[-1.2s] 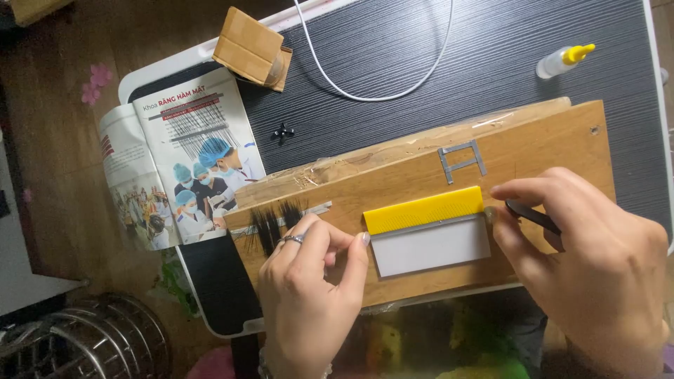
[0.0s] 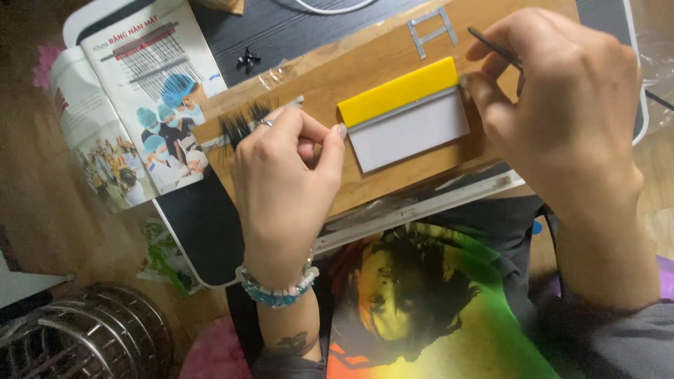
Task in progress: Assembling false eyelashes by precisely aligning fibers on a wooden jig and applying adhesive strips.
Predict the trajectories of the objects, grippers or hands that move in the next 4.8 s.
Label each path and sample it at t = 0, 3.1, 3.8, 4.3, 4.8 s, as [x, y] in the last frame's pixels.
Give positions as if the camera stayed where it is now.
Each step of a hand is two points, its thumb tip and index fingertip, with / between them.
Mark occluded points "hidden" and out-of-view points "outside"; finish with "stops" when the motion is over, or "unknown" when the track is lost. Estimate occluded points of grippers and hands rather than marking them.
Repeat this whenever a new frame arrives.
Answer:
black tweezers: [497, 48] [503, 61] [515, 53] [545, 25] [508, 118]
left hand: [336, 129]/[322, 155] [334, 128]/[299, 149] [335, 130]/[302, 149] [337, 129]/[306, 150] [333, 135]/[301, 158]
right hand: [483, 68]/[481, 55] [473, 55]/[494, 70] [470, 63]/[493, 67] [489, 57]/[535, 48] [497, 102]/[484, 76]

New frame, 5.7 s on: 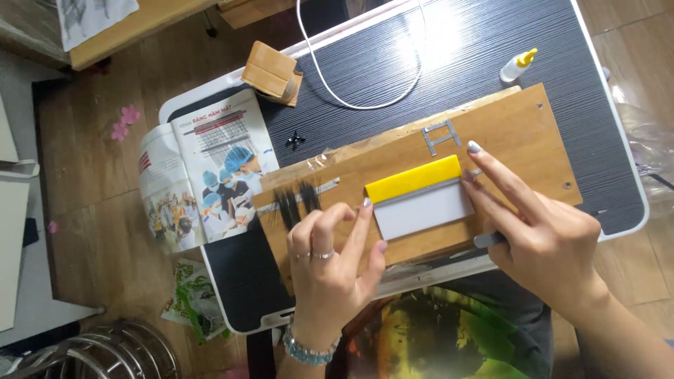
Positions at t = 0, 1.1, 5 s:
black tweezers: [488, 240] [385, 265] hidden
red-covered booklet: [205, 172] [205, 172] [225, 191]
left hand: [381, 239]/[365, 206] [372, 243]/[355, 211] [155, 245]/[170, 218]
right hand: [525, 221]/[464, 180] [381, 231]/[365, 201] unknown

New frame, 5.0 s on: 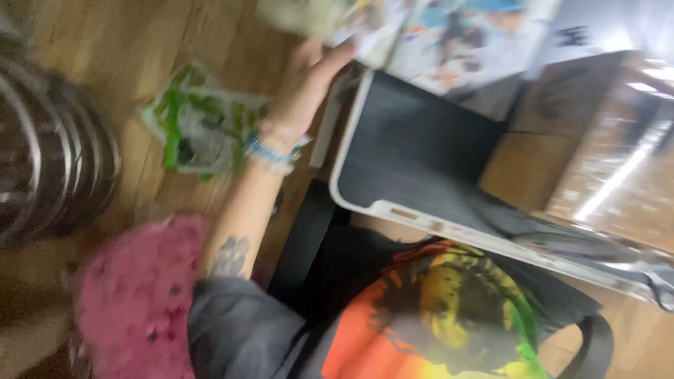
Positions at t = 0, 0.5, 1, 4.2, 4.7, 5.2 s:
red-covered booklet: [442, 44] outside stops
wide grayish tape roll: hidden hidden hidden [376, 198] [394, 157] [419, 101]
left hand: [355, 42]/[364, 19] [344, 139]/[358, 113] [318, 197]/[324, 181] [369, 201]/[348, 194] [377, 175]/[354, 145] [404, 121]/[398, 119]

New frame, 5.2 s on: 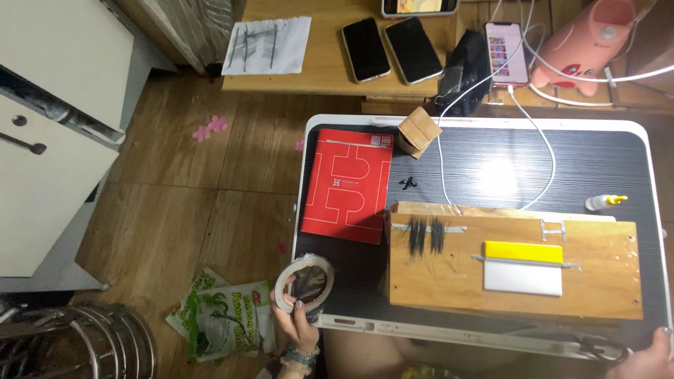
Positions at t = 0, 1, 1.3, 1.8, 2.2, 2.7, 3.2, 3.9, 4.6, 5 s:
wide grayish tape roll: [304, 284] [224, 312] [244, 304] [339, 251] [342, 345] stops
thin white tape roll: hidden hidden hidden hidden [458, 339] outside outside outside outside outside
left hand: [296, 302]/[297, 299] [223, 315]/[222, 309] [232, 320]/[225, 310] [322, 280]/[290, 256] [392, 316]/[387, 298] [412, 311]/[407, 306] [384, 366]/[383, 356] outside outside outside
right hand: [664, 327]/[648, 331] outside [543, 343]/[536, 348] [456, 308]/[453, 304] [475, 358]/[461, 351] outside outside outside outside outside

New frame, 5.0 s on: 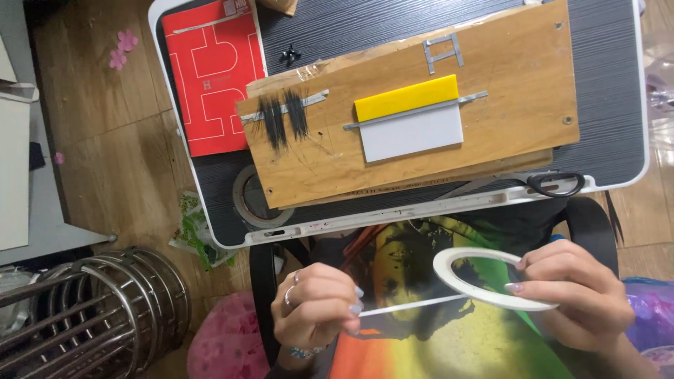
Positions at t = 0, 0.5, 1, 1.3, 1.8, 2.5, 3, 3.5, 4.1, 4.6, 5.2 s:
thin white tape roll: [495, 279] [511, 264] [597, 262] [456, 258] [447, 240] [390, 239] [390, 239] [390, 239] hidden hidden hidden
black-handled scissors: [518, 183] [518, 183] [518, 183] [518, 183] [518, 183] [518, 183] [518, 200] [496, 249] [441, 244] stops
narrow white tape strip: [413, 305] [405, 274] [424, 238] [385, 245] [408, 247] [399, 255] [364, 276] [359, 260] [366, 256] [364, 259] [359, 263]
left hand: [359, 319]/[356, 305] [359, 279]/[361, 281] [369, 238]/[363, 242] [354, 242]/[350, 245] [402, 249]/[399, 248] [389, 267]/[388, 266] [359, 291]/[355, 293] [352, 276]/[348, 268] [350, 280]/[346, 271] [352, 286]/[348, 275] [344, 284]/[336, 276]
right hand: [528, 296]/[516, 285] [509, 280]/[499, 267] [544, 281]/[538, 269] [471, 277]/[464, 262] [449, 278]/[444, 252] [566, 186]/[551, 158] [550, 204]/[541, 176] [524, 266]/[521, 231] [463, 253]/[460, 233] [457, 248]/[450, 229] [460, 246]/[451, 230]

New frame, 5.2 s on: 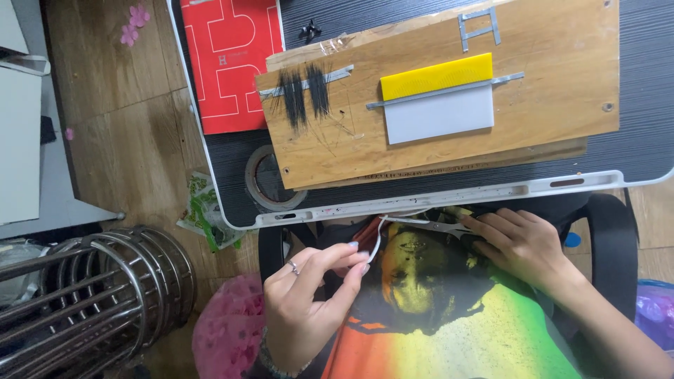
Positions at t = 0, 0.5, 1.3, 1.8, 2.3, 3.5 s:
black-handled scissors: [451, 227] [563, 252] [660, 78] stops
narrow white tape strip: [377, 240] [369, 262] [484, 271] [453, 166] [435, 143] [443, 94]
left hand: [360, 261]/[353, 252] [337, 299]/[309, 295] [397, 318]/[357, 284] [365, 186]/[337, 173] [387, 171]/[357, 143] [366, 103]/[343, 85]
right hand: [474, 235]/[466, 218] [564, 257]/[607, 232] [583, 216]/[578, 149] [550, 179]/[531, 183] [500, 151]/[501, 112] [527, 95]/[534, 70]

